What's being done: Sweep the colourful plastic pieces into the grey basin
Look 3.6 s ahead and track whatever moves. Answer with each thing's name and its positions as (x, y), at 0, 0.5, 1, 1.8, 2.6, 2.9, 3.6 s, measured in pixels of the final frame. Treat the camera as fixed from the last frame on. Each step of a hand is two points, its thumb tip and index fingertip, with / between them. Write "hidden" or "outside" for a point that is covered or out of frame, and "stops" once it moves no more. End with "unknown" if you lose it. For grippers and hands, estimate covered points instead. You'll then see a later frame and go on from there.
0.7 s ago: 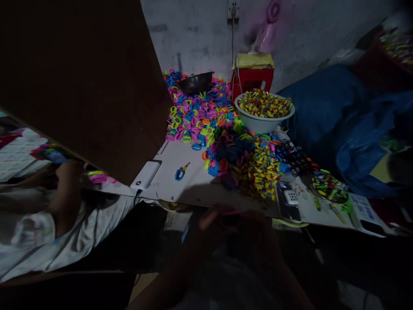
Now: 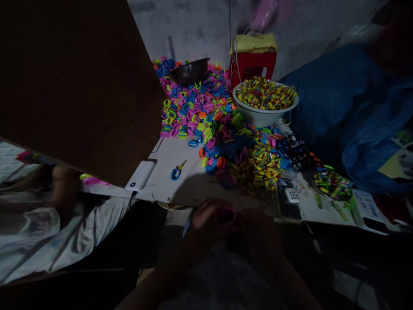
pink-handled toy scissors: (226, 216) (224, 221) (223, 212) (223, 203) (190, 182) (177, 162) (177, 162)
left hand: (238, 227)/(230, 209) (234, 232)/(230, 211) (218, 235)/(220, 239) (229, 227)/(225, 212) (191, 189)/(189, 183) (195, 181)/(195, 174) (229, 204)/(225, 196)
right hand: (242, 225)/(239, 219) (237, 228)/(234, 223) (226, 242)/(225, 247) (235, 227)/(230, 225) (238, 206)/(239, 194) (243, 201)/(242, 197) (246, 205)/(240, 202)

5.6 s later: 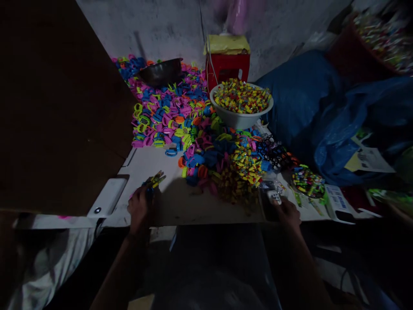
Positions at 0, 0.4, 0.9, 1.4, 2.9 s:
blue-handled toy scissors: (150, 190) (153, 190) (160, 190) stops
left hand: (154, 195)/(147, 185) (167, 194)/(160, 181) (188, 184)/(192, 177) unknown
right hand: (276, 201)/(280, 199) (280, 200)/(280, 197) (271, 211)/(273, 205) (236, 208)/(230, 199) (227, 234)/(226, 229)

